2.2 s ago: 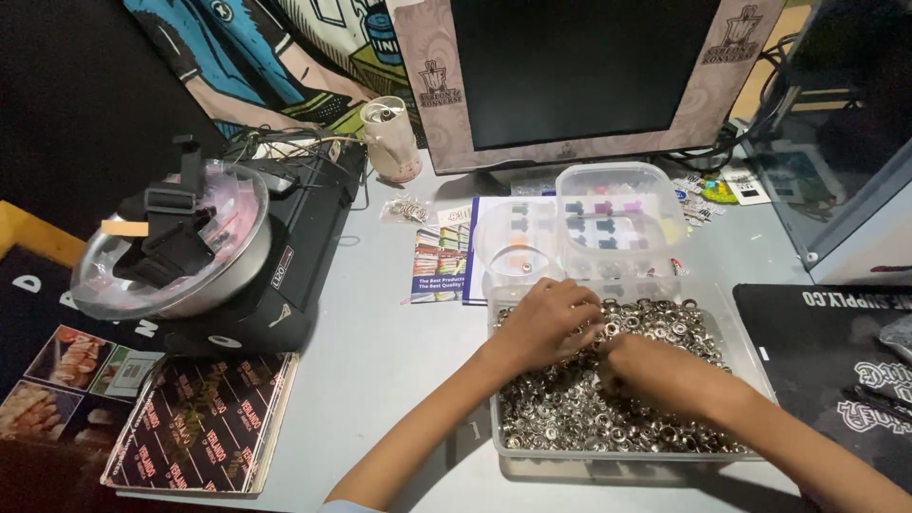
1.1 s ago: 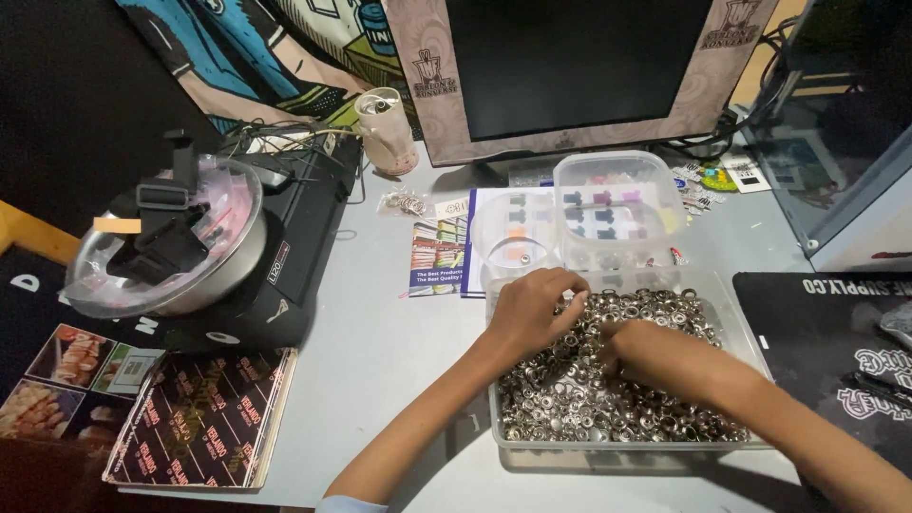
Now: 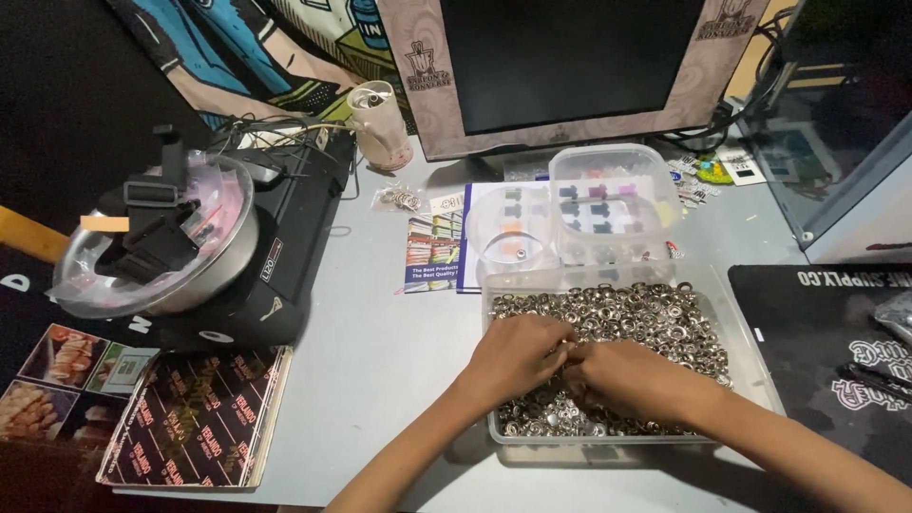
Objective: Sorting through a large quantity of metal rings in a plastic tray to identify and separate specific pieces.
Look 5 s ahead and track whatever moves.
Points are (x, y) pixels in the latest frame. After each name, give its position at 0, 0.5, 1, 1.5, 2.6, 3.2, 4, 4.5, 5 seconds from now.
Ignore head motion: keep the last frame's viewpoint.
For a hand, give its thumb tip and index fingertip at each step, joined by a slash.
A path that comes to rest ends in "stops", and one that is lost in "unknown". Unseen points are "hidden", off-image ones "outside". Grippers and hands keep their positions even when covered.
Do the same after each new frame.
small silver metal ring: hidden hidden hidden hidden (571, 319) (563, 322) (637, 218) hidden hidden
left hand: (562, 347)/(559, 351) (536, 351)/(559, 332) (536, 346)/(559, 327) (555, 341)/(556, 334) (552, 336)/(564, 291) (557, 336)/(567, 283) (558, 355)/(564, 329) (545, 347)/(556, 345) (556, 351)/(556, 347)
right hand: (594, 396)/(592, 404) (609, 325)/(600, 325) (611, 346)/(588, 348) (606, 343)/(586, 342) (585, 324)/(576, 318) (582, 327)/(570, 322) (650, 225)/(645, 227) (647, 228)/(640, 225) (640, 317)/(634, 311)

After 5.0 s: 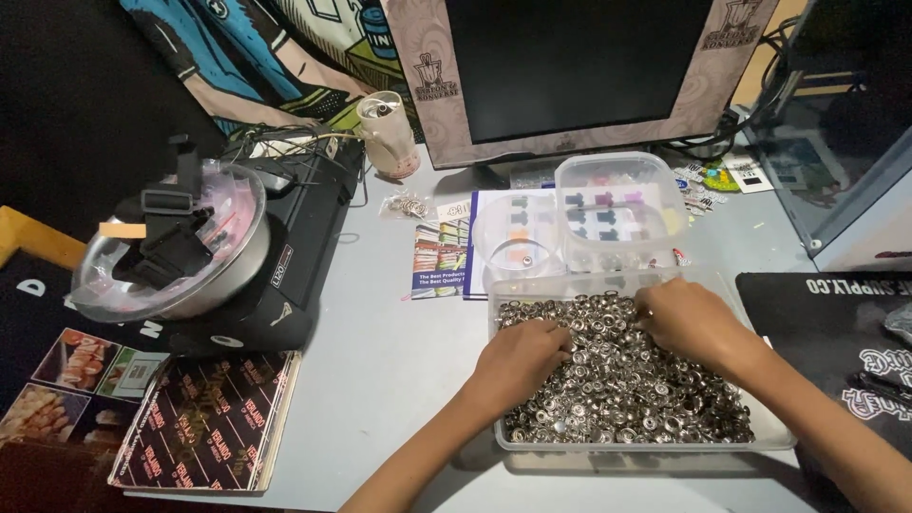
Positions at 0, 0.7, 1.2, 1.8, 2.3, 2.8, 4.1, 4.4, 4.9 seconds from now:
small silver metal ring: hidden hidden hidden (596, 353) (635, 234) hidden hidden hidden hidden
left hand: (561, 357)/(562, 352) (557, 365)/(569, 343) (563, 368)/(574, 352) (564, 364)/(571, 346) (566, 370)/(568, 356) (564, 374)/(563, 363) (546, 343)/(562, 333) (545, 346)/(562, 334) (552, 352)/(565, 338)
right hand: (646, 324)/(640, 318) (590, 340)/(581, 330) (608, 355)/(595, 345) (599, 350)/(595, 345) (640, 240)/(641, 235) (642, 244)/(637, 238) (605, 354)/(577, 354) (598, 396)/(589, 389) (611, 337)/(592, 325)

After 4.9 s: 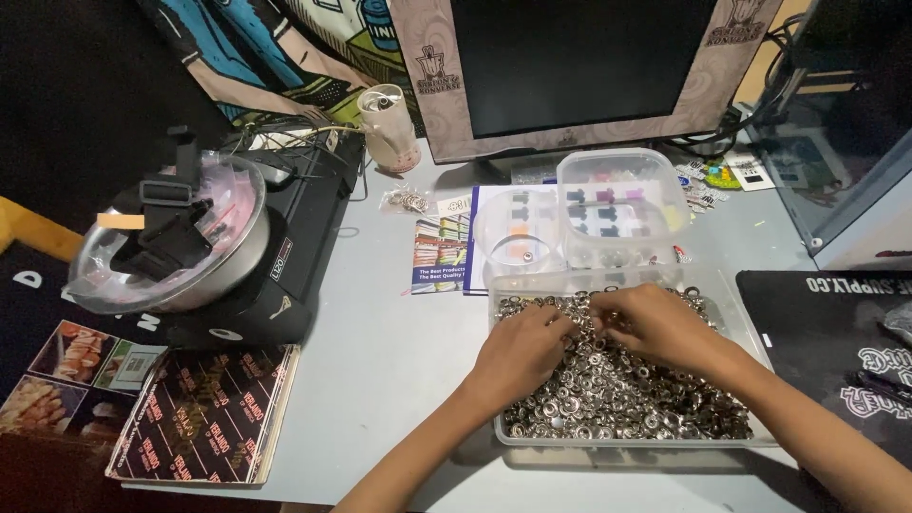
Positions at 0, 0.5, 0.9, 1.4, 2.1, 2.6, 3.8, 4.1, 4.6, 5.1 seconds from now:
small silver metal ring: hidden hidden hidden hidden (587, 318) (557, 266) hidden hidden hidden hidden
left hand: (552, 348)/(566, 334) (561, 345)/(566, 332) (561, 347)/(564, 334) (557, 348)/(564, 328) (569, 347)/(569, 333) (563, 365)/(575, 343) (546, 353)/(562, 338) (534, 348)/(559, 332) (538, 344)/(563, 317) (526, 343)/(559, 323)
right hand: (612, 334)/(593, 322) (615, 373)/(606, 367) (618, 365)/(603, 360) (601, 358)/(585, 354) (597, 322)/(591, 315) (568, 268)/(562, 259) (575, 295)/(570, 291) (591, 346)/(590, 336) (576, 401)/(551, 399) (622, 353)/(618, 352)

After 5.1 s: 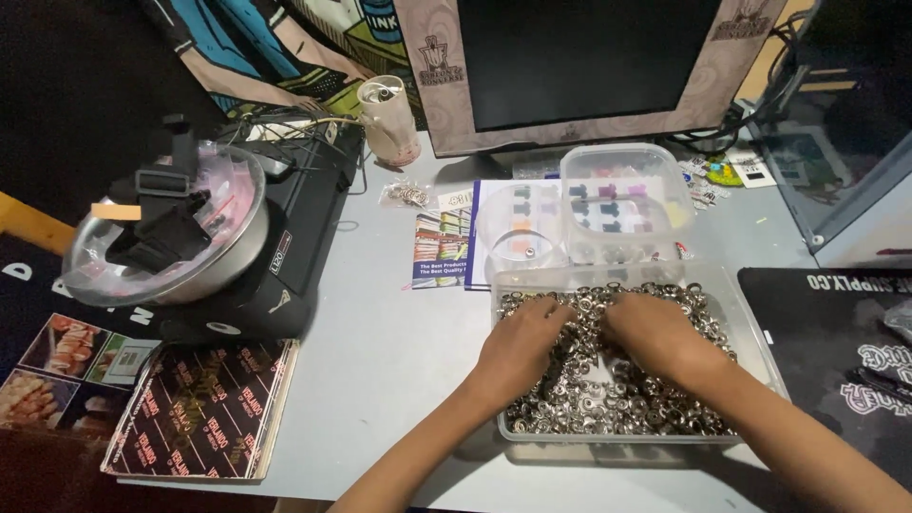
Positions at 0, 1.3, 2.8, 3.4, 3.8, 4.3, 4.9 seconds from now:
right hand: (625, 349)/(621, 348) (593, 373)/(581, 364) (607, 375)/(596, 381) (594, 390)/(591, 386) (609, 374)/(598, 374) (607, 378)/(599, 379) (581, 335)/(578, 326)

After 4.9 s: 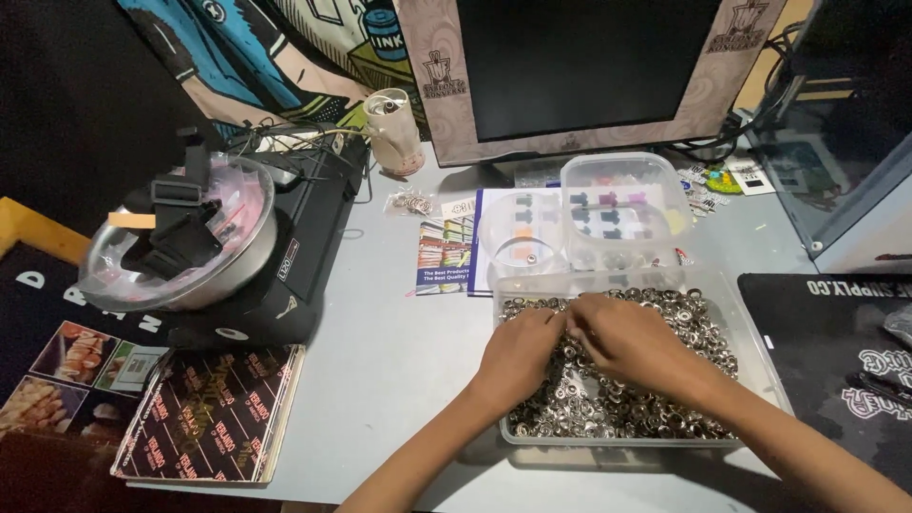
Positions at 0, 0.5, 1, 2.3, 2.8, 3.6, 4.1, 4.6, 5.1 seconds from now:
left hand: (533, 349)/(559, 323) (563, 373)/(573, 339) (543, 353)/(566, 342) (555, 358)/(582, 340) (574, 389)/(576, 367) (554, 350)/(582, 334) (568, 350)/(576, 336) (562, 345)/(577, 344) (555, 348)/(576, 339)
right hand: (581, 340)/(579, 331) (564, 252)/(565, 247) (608, 268)/(610, 271) (612, 332)/(602, 332) (616, 332)/(604, 319) (622, 359)/(609, 361) (634, 323)/(622, 320) (656, 343)/(650, 338) (643, 370)/(630, 363)

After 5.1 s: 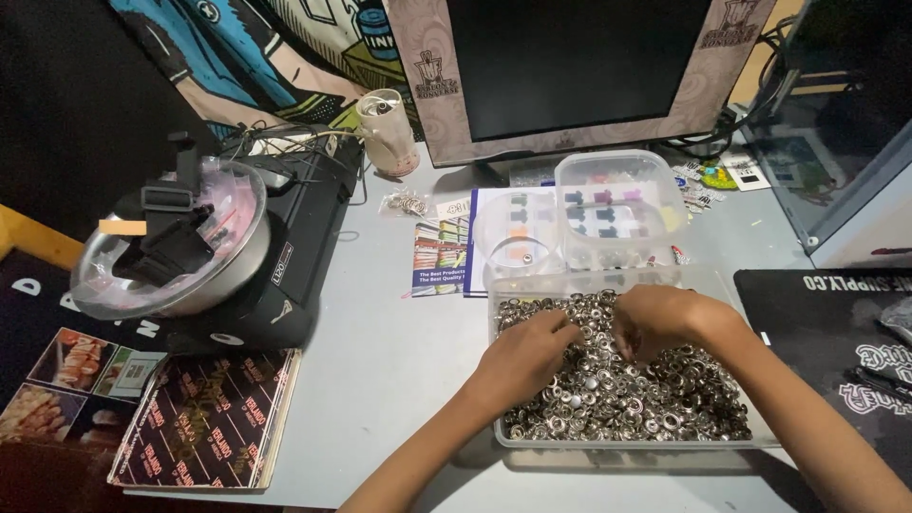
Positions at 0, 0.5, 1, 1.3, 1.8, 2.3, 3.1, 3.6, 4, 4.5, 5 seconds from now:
small silver metal ring: hidden (583, 333) (576, 324) (570, 331) (540, 242) hidden hidden hidden hidden hidden hidden
left hand: (551, 349)/(572, 340) (575, 346)/(576, 320) (572, 341)/(569, 328) (570, 343)/(560, 328) (573, 372)/(575, 346) (582, 408)/(593, 368) (534, 350)/(570, 332) (577, 400)/(574, 358) (534, 351)/(554, 335) (543, 347)/(562, 330) (548, 349)/(569, 330)
right hand: (640, 370)/(627, 363) (596, 340)/(597, 344) (575, 336)/(563, 327) (573, 343)/(565, 333) (550, 245)/(542, 238) (529, 236)/(521, 227) (597, 420)/(584, 389) (622, 336)/(606, 321) (601, 353)/(592, 347) (607, 384)/(603, 372) (600, 386)/(598, 387)

